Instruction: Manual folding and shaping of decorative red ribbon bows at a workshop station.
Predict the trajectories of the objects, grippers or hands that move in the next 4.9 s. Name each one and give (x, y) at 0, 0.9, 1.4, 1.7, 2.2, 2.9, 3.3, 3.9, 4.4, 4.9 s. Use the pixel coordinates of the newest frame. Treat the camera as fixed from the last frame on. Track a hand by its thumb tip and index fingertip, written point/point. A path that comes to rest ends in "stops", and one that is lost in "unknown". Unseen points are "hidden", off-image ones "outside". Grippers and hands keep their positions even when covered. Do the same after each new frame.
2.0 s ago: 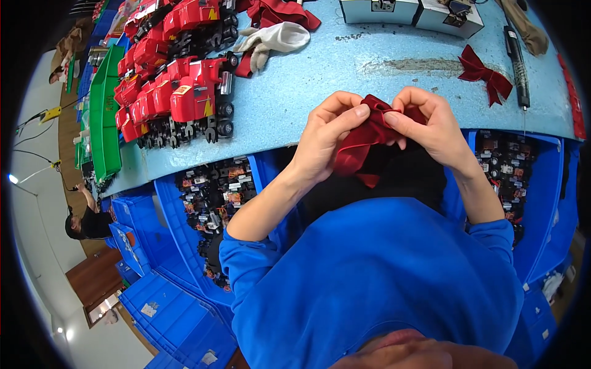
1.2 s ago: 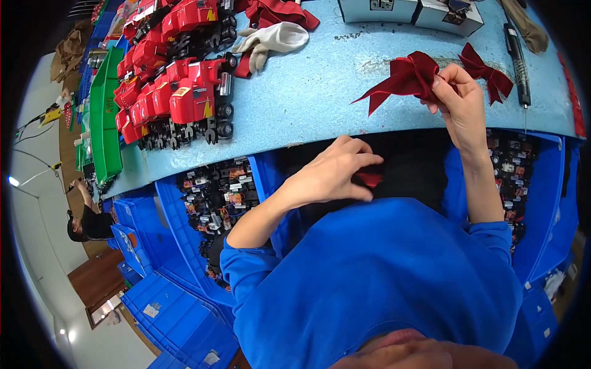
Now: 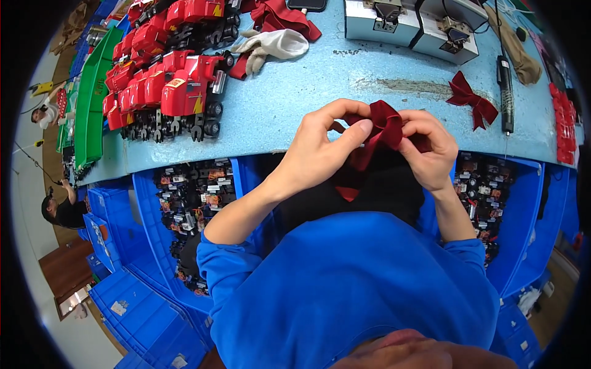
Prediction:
dark red velvet ribbon bow: (380, 129) (378, 114) (372, 119) (372, 122) (372, 124) (369, 127) (374, 126) (377, 122) (366, 129) (365, 122)
left hand: (368, 128)/(369, 116) (359, 129)/(372, 124) (366, 137)/(356, 126) (354, 132)/(357, 125) (371, 139)/(364, 127) (359, 124)/(357, 122) (361, 136)/(358, 129) (355, 128)/(359, 121) (346, 130)/(350, 122) (363, 134)/(355, 119)
right hand: (395, 138)/(401, 131) (392, 126)/(393, 119) (389, 131)/(390, 125) (393, 127)/(393, 122) (384, 135)/(385, 131) (396, 116)/(387, 124) (400, 121)/(400, 116) (398, 115)/(380, 106) (387, 130)/(390, 126) (381, 128)/(386, 124)

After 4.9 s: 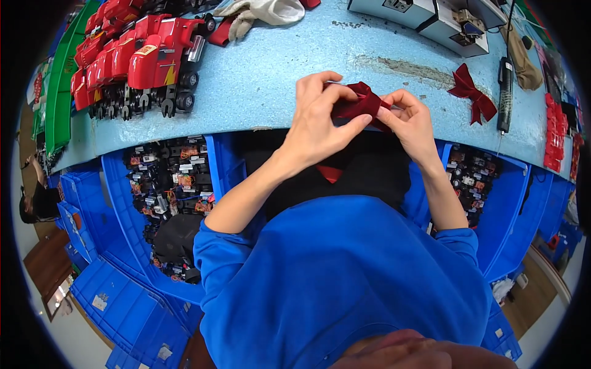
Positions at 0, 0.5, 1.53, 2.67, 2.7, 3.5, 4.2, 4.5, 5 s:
dark red velvet ribbon bow: (361, 102) (366, 105) (389, 143) (391, 135) (392, 135) (378, 136) (383, 128) (392, 116) (393, 115)
left hand: (358, 115)/(351, 98) (355, 116)/(347, 110) (362, 135)/(384, 123) (368, 135)/(370, 115) (369, 132)/(370, 111) (359, 134)/(363, 116) (372, 139)/(353, 100) (374, 141)/(360, 104) (381, 119)/(377, 107)
right hand: (378, 111)/(383, 106) (388, 112)/(394, 109) (408, 154)/(420, 156) (403, 116)/(413, 118) (406, 115)/(416, 117) (392, 142)/(395, 122) (395, 131)/(391, 117) (413, 119)/(398, 105) (414, 118)/(400, 101)

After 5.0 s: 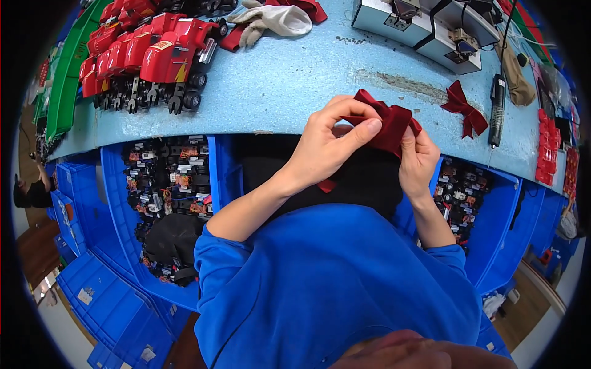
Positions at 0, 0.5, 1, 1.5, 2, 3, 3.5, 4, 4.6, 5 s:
dark red velvet ribbon bow: (388, 125) (383, 112) (374, 105) (367, 98) (363, 97) (383, 108) (371, 99) (362, 104) (366, 104) (388, 94)
left hand: (377, 127)/(374, 116) (368, 112)/(367, 106) (350, 104)/(348, 99) (337, 99)/(341, 95) (332, 98)/(338, 94) (376, 102)/(363, 103) (362, 90)/(351, 100) (358, 97)/(343, 105) (369, 106)/(353, 107) (351, 109)/(330, 79)
right hand: (407, 129)/(395, 113) (414, 116)/(410, 107) (446, 119)/(431, 106) (405, 138)/(407, 127) (404, 133)/(406, 111) (385, 121)/(412, 97) (374, 130)/(383, 133) (378, 120)/(378, 102) (377, 107)/(378, 91) (398, 98)/(387, 98)

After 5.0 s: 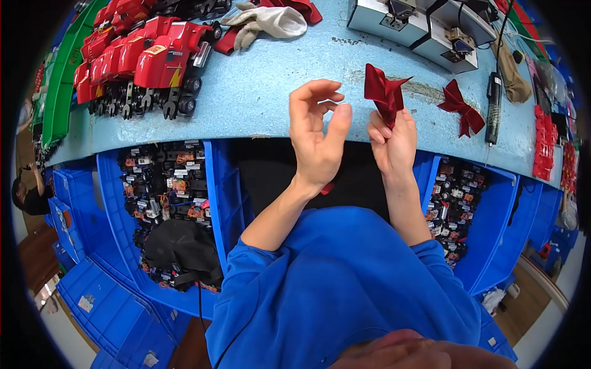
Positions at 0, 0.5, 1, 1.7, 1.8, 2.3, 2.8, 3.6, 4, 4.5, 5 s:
dark red velvet ribbon bow: (385, 95) (368, 105) (370, 106) (381, 98) (381, 98) (375, 106) (377, 96) (386, 99) (393, 95) (366, 91) (375, 55)
left hand: (348, 111)/(326, 82) (357, 105)/(336, 64) (352, 100)/(332, 85) (363, 123)/(341, 102) (375, 140)/(353, 111) (371, 114)/(348, 77) (349, 85)/(345, 63) (374, 76)/(372, 56) (366, 80)/(359, 49) (347, 82)/(353, 60) (349, 43)/(347, 17)
right hand: (395, 98)/(383, 99) (394, 103)/(378, 97) (395, 107)/(381, 97) (399, 106)/(383, 106) (398, 105)/(383, 106) (399, 111)/(400, 91) (404, 98)/(405, 81) (391, 102)/(405, 110) (403, 96)/(408, 121) (380, 87)/(390, 97) (396, 63)/(403, 58)

